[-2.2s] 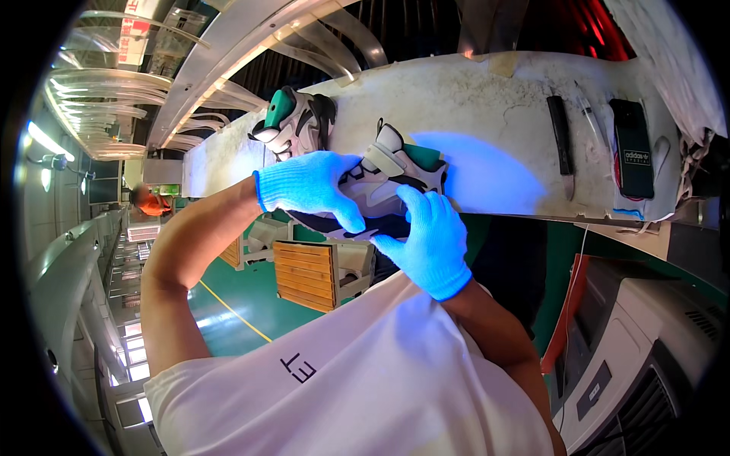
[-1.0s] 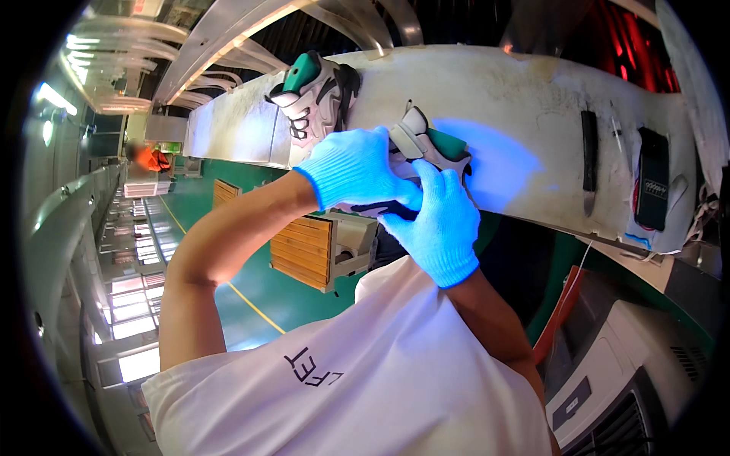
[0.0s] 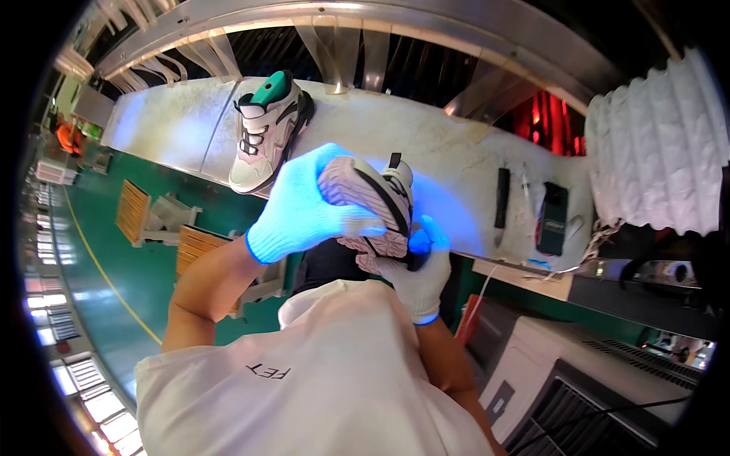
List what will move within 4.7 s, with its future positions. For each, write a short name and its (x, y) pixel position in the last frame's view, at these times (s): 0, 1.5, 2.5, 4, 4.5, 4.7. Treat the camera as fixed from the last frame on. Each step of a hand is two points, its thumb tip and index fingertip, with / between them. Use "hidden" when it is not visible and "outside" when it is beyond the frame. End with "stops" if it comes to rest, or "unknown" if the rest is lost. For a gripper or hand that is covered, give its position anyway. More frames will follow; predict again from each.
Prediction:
white and black sneaker with green last: (371, 205) (372, 246) (399, 256) (402, 218) (406, 210) (405, 211)
left hand: (373, 227)/(361, 173) (362, 343)/(353, 323) (400, 339)/(398, 305) (420, 279)/(437, 245) (372, 242)/(379, 220) (386, 243)/(392, 220)
right hand: (371, 258)/(419, 218) (330, 316)/(359, 260) (401, 335)/(413, 311) (420, 298)/(442, 268) (422, 261)/(429, 244) (417, 260)/(429, 242)

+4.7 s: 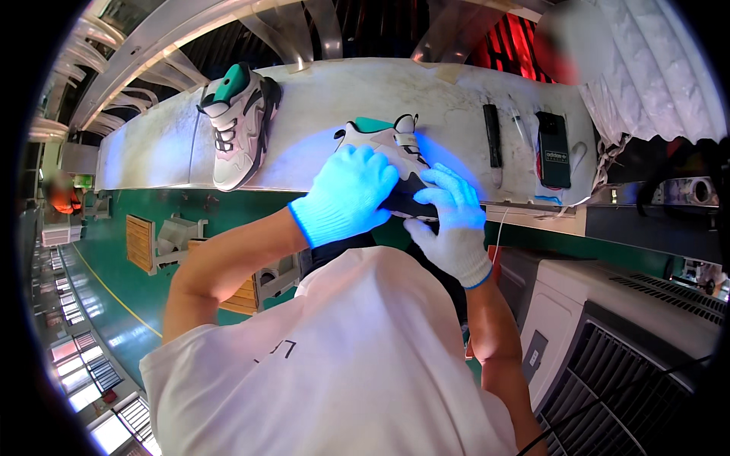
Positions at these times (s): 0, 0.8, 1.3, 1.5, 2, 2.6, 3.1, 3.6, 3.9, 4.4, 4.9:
white and black sneaker with green last: (390, 169) (405, 165) (396, 165) (398, 165) (390, 166) (426, 123) (456, 141) (430, 121) (397, 190) (385, 246) (380, 244)
left hand: (379, 207)/(379, 181) (394, 207)/(399, 161) (393, 210)/(417, 151) (392, 210)/(415, 156) (348, 160)/(352, 124) (409, 162)/(401, 93) (426, 179)/(422, 121) (425, 209)/(408, 105) (394, 233)/(377, 178) (370, 281)/(361, 242) (367, 287)/(362, 264)
right hand: (414, 218)/(421, 196) (411, 211)/(440, 188) (419, 196)/(434, 154) (408, 195)/(426, 151) (448, 164)/(454, 155) (474, 124)/(470, 86) (451, 151)/(467, 74) (437, 164)/(454, 116) (386, 258)/(411, 208) (381, 288)/(396, 252) (377, 292)/(385, 259)

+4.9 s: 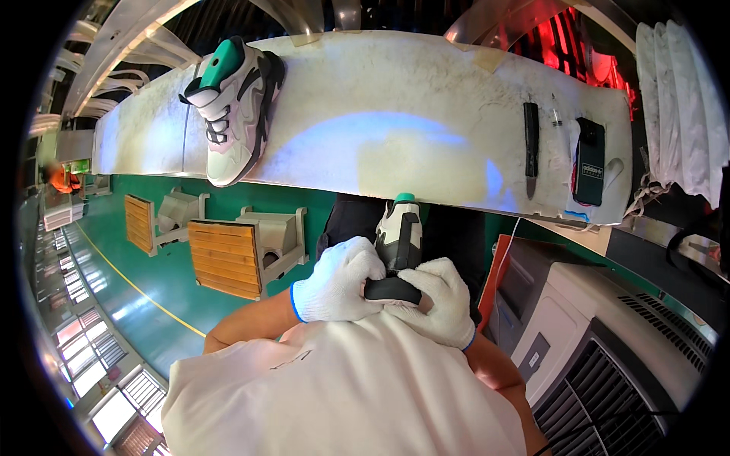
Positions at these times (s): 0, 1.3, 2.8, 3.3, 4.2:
white and black sneaker with green last: (396, 253) (395, 249) (324, 189) (337, 184) (323, 180)
black-handled knife: (530, 148) (530, 148) (384, 177) (415, 182) (397, 180)
left hand: (380, 295)/(376, 276) (395, 290)/(398, 210) (348, 260)/(314, 139) (348, 253)/(325, 142) (326, 218)/(301, 152)
right hand: (390, 304)/(402, 274) (385, 283)/(435, 209) (440, 57)/(407, 92) (475, 75)/(433, 96) (459, 78)/(427, 101)

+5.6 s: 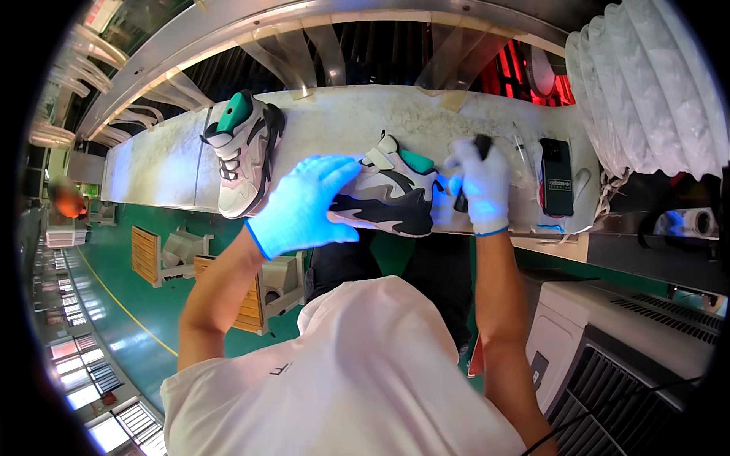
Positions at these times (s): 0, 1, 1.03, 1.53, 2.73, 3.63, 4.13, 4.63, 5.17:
white and black sneaker with green last: (382, 192) (381, 188) (381, 187) (382, 187) (374, 195) (369, 206) (372, 199) (375, 200) (376, 208)
black-handled knife: (471, 173) (422, 154) (425, 157) (432, 175) (442, 192) (437, 186) (446, 222) (434, 229) (436, 222)
left hand: (351, 231)/(360, 162) (378, 228)/(373, 177) (377, 228)/(373, 177) (381, 232)/(380, 184) (377, 243)/(371, 199) (381, 237)/(344, 168) (391, 237)/(332, 161) (389, 241)/(335, 163) (389, 244)/(339, 163)
right hand: (455, 143)/(454, 155) (454, 103)/(438, 117) (457, 105)/(441, 120) (472, 122)/(450, 132) (408, 177)/(417, 176) (397, 195)/(401, 163) (480, 169)/(459, 188) (450, 179)/(441, 196) (426, 195)/(426, 199)

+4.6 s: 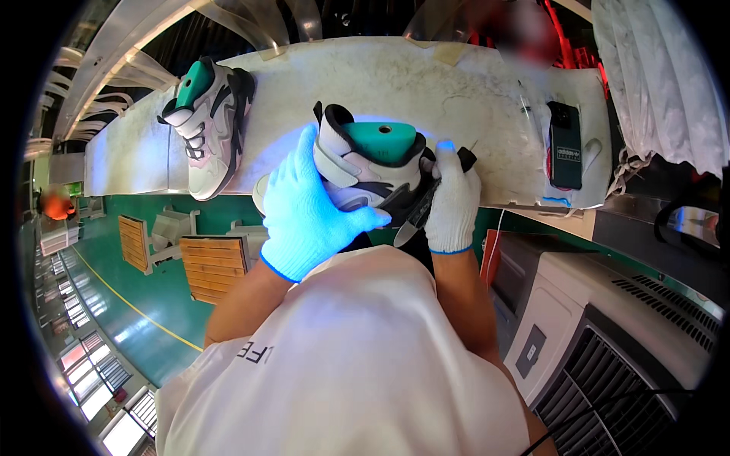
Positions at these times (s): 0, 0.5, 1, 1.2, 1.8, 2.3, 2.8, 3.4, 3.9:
white and black sneaker with green last: (359, 169) (361, 178) (354, 172) (352, 174) (352, 186) (360, 180) (356, 138) (355, 148) (354, 163)
black-handled knife: (429, 199) (430, 190) (423, 179) (421, 183) (430, 192) (420, 204) (468, 166) (473, 161) (480, 127)
left hand: (377, 215)/(311, 128) (377, 218)/(315, 127) (372, 215)/(320, 133) (376, 221)/(325, 138) (379, 223)/(330, 150) (371, 217)/(317, 142) (365, 164)/(313, 101) (367, 178)/(319, 112) (364, 197)/(321, 128)
right hand: (447, 142)/(436, 161) (419, 160)/(418, 164) (432, 122)/(419, 138) (419, 123)/(406, 139) (426, 153)/(420, 168) (426, 168)/(416, 177) (489, 123)/(475, 140) (518, 114)/(488, 133) (480, 86)/(474, 111)

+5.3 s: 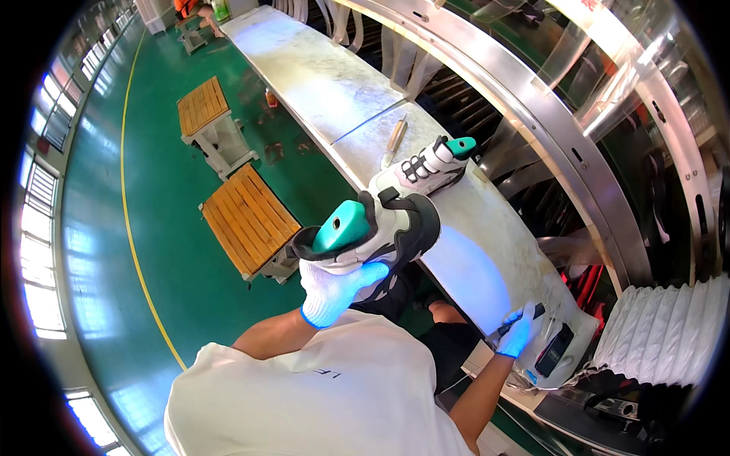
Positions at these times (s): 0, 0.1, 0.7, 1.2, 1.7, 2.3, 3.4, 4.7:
white and black sneaker with green last: (371, 237) (377, 243) (432, 299) (436, 298) (444, 299) (479, 272) (482, 254) hidden
black-handled knife: (513, 323) (513, 324) (516, 312) (510, 251) (464, 250) (511, 326) hidden (531, 327)
left hand: (381, 266)/(356, 231) (388, 271)/(364, 233) (419, 294)/(428, 284) (421, 305)/(433, 286) (431, 299)/(445, 281) (483, 270)/(483, 248) (467, 267)/(482, 240) (452, 179)/(441, 164)
right hand: (533, 301)/(521, 316) (532, 302)/(521, 316) (522, 289)/(512, 296) (487, 248)/(485, 259) (448, 255)/(450, 253) (515, 296)/(508, 306) (502, 305)/(536, 296) (480, 264)/(495, 248)

